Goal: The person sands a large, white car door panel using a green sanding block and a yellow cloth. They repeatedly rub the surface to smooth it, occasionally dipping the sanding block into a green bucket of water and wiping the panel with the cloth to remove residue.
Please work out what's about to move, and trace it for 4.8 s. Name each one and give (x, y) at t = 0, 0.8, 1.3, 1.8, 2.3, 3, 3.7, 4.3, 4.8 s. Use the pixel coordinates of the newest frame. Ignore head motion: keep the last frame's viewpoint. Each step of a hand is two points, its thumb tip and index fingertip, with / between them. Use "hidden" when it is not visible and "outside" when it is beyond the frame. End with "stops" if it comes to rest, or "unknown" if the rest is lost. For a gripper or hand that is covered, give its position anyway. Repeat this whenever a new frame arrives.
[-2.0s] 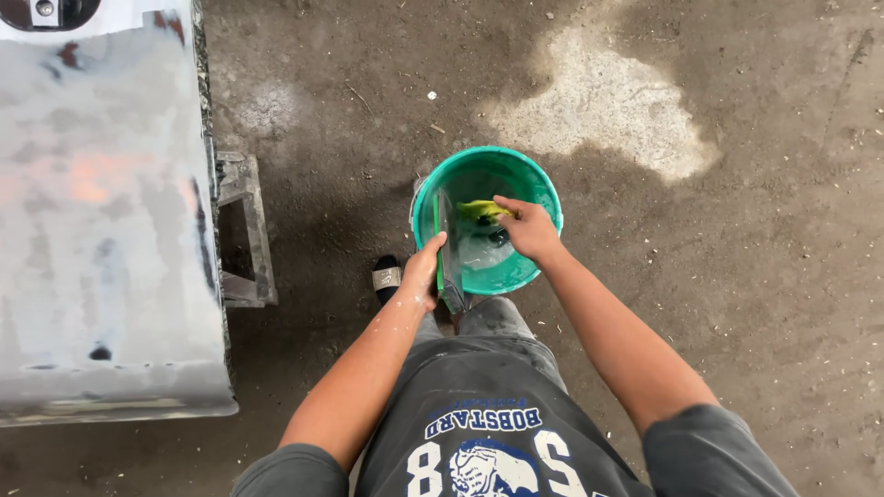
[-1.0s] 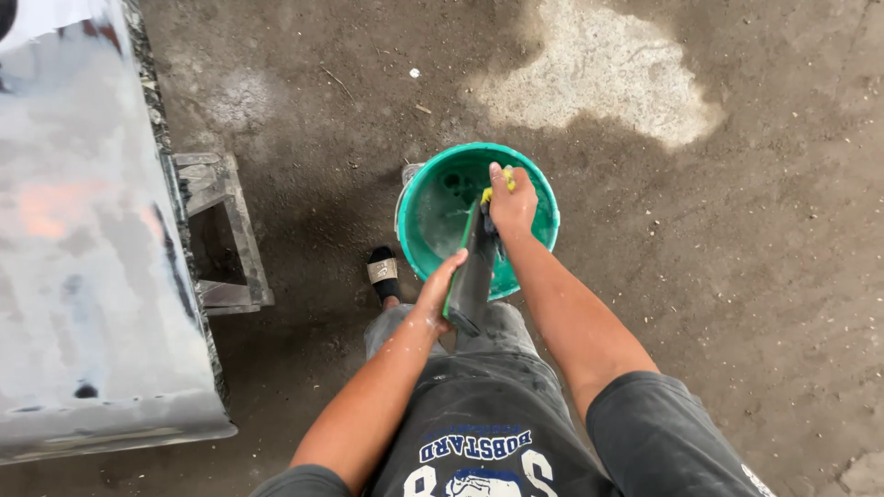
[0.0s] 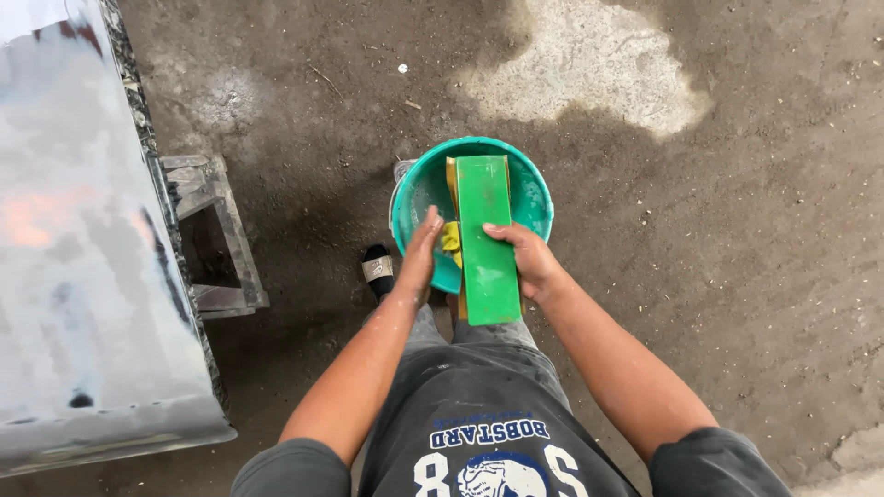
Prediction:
green sanding block: (485, 240) (489, 231) (491, 232) (527, 267) (529, 262) (136, 170) (27, 116) outside outside
yellow cloth: (452, 240) (465, 226) (461, 223) (538, 226) (516, 197) (16, 189) (12, 163) outside outside
left hand: (437, 222)/(434, 207) (464, 223)/(450, 199) (450, 224)/(448, 214) (543, 237)/(527, 210) (530, 215)/(496, 176) (42, 189)/outside (68, 165)/(7, 162) (2, 15)/outside outside
right hand: (490, 227)/(475, 227) (481, 220)/(496, 208) (488, 216)/(484, 218) (535, 219)/(514, 217) (534, 220)/(505, 218) (118, 186)/(129, 131) (66, 152)/(7, 114) outside outside

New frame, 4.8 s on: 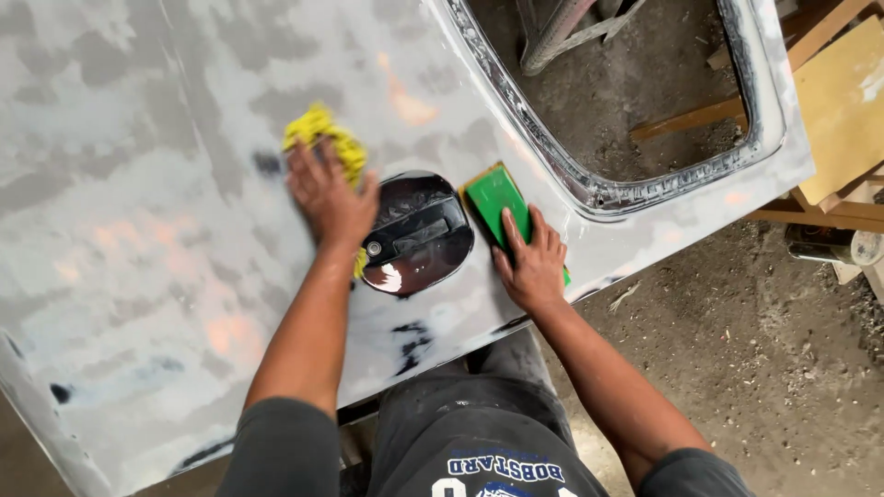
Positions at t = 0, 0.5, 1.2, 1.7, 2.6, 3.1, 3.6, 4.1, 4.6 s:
green sanding block: (511, 224) (541, 203) (509, 168) (434, 16) (471, 80) (464, 63) (545, 200) (456, 51) (526, 164)
yellow cloth: (325, 145) (374, 121) (365, 104) (365, 93) (375, 80) (375, 82) (375, 81) (375, 83) (413, 105)
left hand: (371, 173)/(320, 136) (412, 158)/(381, 122) (408, 109)/(370, 108) (407, 108)/(364, 91) (414, 108)/(381, 84) (415, 106)/(380, 84) (413, 106)/(379, 83) (413, 111)/(379, 87) (444, 136)/(413, 108)
right hand: (496, 253)/(505, 210) (539, 239)/(539, 194) (515, 205)/(499, 156) (432, 63)/(427, 3) (465, 118)/(461, 61) (458, 99)/(455, 40) (551, 240)/(539, 196) (462, 95)/(448, 32) (529, 201)/(510, 156)

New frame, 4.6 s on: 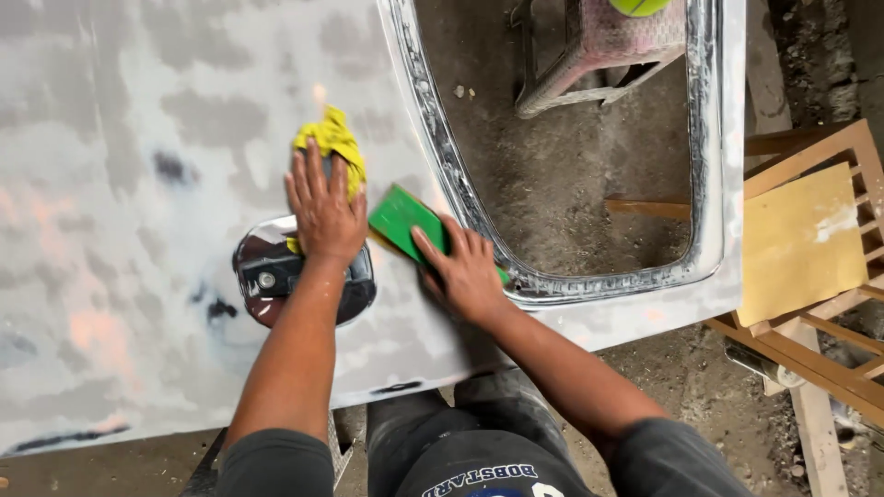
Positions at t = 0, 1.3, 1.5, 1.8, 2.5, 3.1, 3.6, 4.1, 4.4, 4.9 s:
green sanding block: (431, 240) (622, 338) (728, 319) (712, 325) (769, 273) (773, 219) (772, 112) outside (785, 97) outside
yellow cloth: (330, 149) (439, 343) (537, 329) (651, 320) (708, 297) (734, 197) outside (707, 51) (715, 49) (718, 48)
left hand: (358, 187)/(330, 151) (467, 363)/(449, 336) (561, 356)/(549, 326) (660, 356)/(661, 325) (718, 335)/(723, 301) (729, 217)/(724, 192) (721, 17)/outside (724, 92)/(713, 60) (729, 86)/(719, 56) (732, 81)/(718, 56)
right hand: (427, 277)/(414, 229) (599, 355)/(623, 324) (693, 325)/(731, 302) (687, 342)/(715, 311) (747, 288)/(776, 258) (750, 236)/(779, 205) (751, 140)/(781, 101) outside (767, 117)/(786, 73) outside

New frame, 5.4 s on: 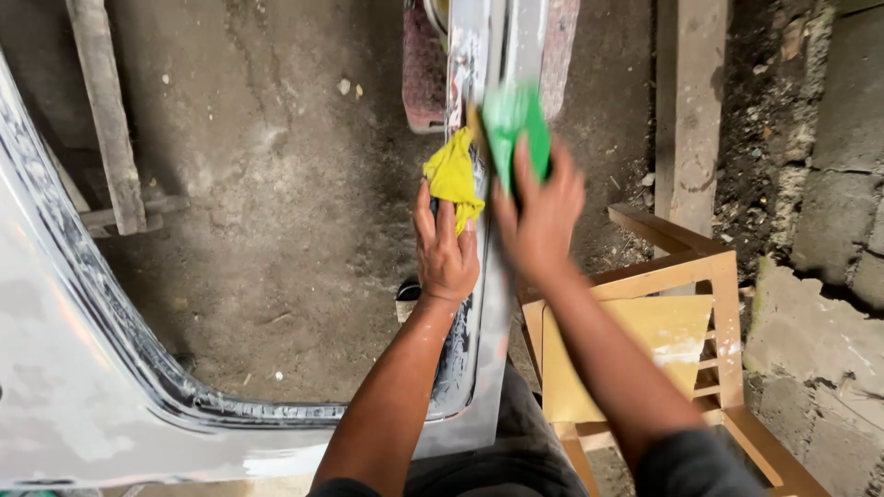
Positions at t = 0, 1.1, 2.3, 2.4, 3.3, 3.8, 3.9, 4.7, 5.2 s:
green sanding block: (517, 152) (539, 64) (492, 417) (487, 390) (496, 371) (410, 464) (342, 476) outside (365, 469)
yellow cloth: (453, 177) (449, 180) (428, 405) (430, 401) (424, 407) (250, 421) (256, 424) (72, 469) (216, 470)
left hand: (467, 221)/(442, 184) (463, 222)/(440, 185) (426, 441)/(436, 419) (427, 437)/(436, 416) (419, 441)/(425, 420) (264, 448)/(249, 434) (265, 451)/(249, 438) (97, 493)/(69, 478) outside/(220, 483)
right hand: (498, 188)/(523, 134) (509, 88)/(534, 39) (471, 441)/(493, 412) (470, 404)/(492, 378) (477, 390)/(502, 361) (393, 484)/(412, 459) outside/(335, 472) outside/(201, 495) (340, 471)/(376, 457)

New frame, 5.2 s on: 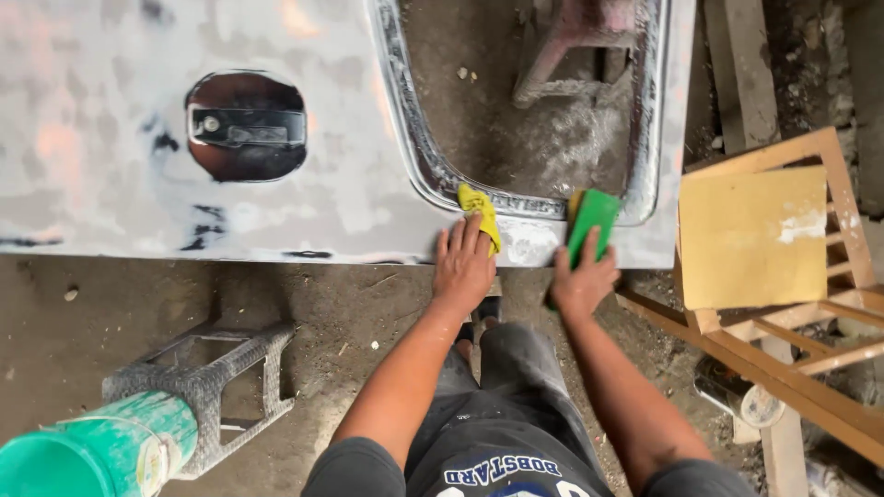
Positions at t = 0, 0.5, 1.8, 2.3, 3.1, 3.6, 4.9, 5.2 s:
green sanding block: (586, 242) (415, 234) (380, 223) (355, 164) (369, 159) (132, 200) (111, 79) (86, 144)
yellow cloth: (478, 215) (310, 218) (184, 213) (182, 207) (176, 203) (32, 188) (46, 129) outside
left hand: (487, 256)/(477, 232) (328, 243)/(304, 227) (184, 245)/(170, 223) (179, 240)/(165, 221) (168, 233)/(154, 218) (35, 216)/(14, 201) (46, 157)/(34, 129) outside
right hand: (559, 251)/(597, 227) (417, 267)/(401, 227) (357, 239)/(380, 205) (348, 195)/(353, 153) (361, 193)/(363, 151) (160, 224)/(111, 193) (112, 114)/(98, 60) (105, 185)/(66, 130)

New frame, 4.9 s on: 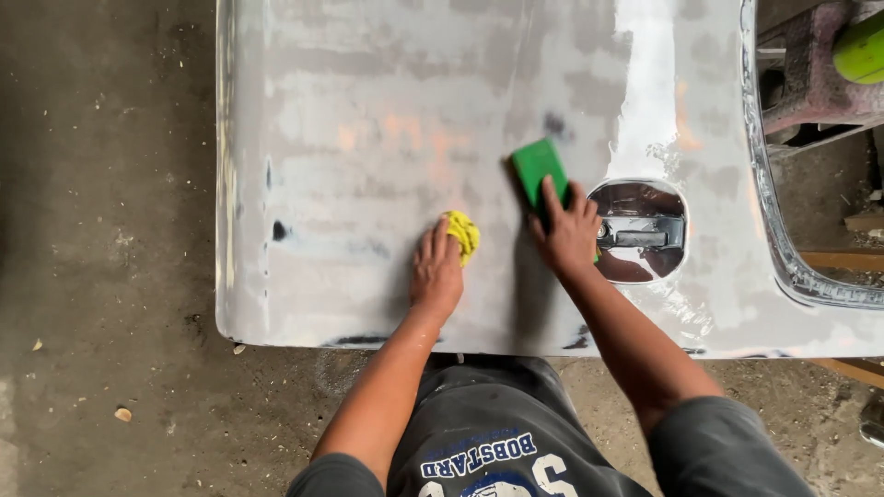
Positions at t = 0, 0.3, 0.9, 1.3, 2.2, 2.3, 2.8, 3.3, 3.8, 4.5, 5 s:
green sanding block: (550, 193) (506, 249) (464, 232) (550, 276) (501, 233) (419, 246) (579, 321) (256, 264) (322, 287) (304, 251) (278, 105)
yellow cloth: (460, 235) (409, 216) (369, 217) (305, 213) (304, 233) (304, 233) (299, 236) (244, 240) (239, 247) (263, 192) (259, 168)
left hand: (457, 260)/(448, 235) (401, 246)/(402, 221) (365, 261)/(359, 226) (309, 260)/(299, 229) (315, 284)/(300, 250) (315, 283)/(301, 250) (295, 277)/(293, 256) (230, 269)/(234, 254) (218, 277)/(225, 259) (235, 205)/(250, 188) (177, 88)/(207, 66)
right hand: (534, 222)/(547, 178) (513, 285)/(500, 239) (446, 259)/(462, 222) (526, 275)/(567, 264) (477, 248)/(507, 219) (417, 271)/(414, 235) (555, 318)/(598, 310) (236, 281)/(260, 255) (298, 286)/(335, 277) (288, 241)/(327, 249) (257, 90)/(300, 107)

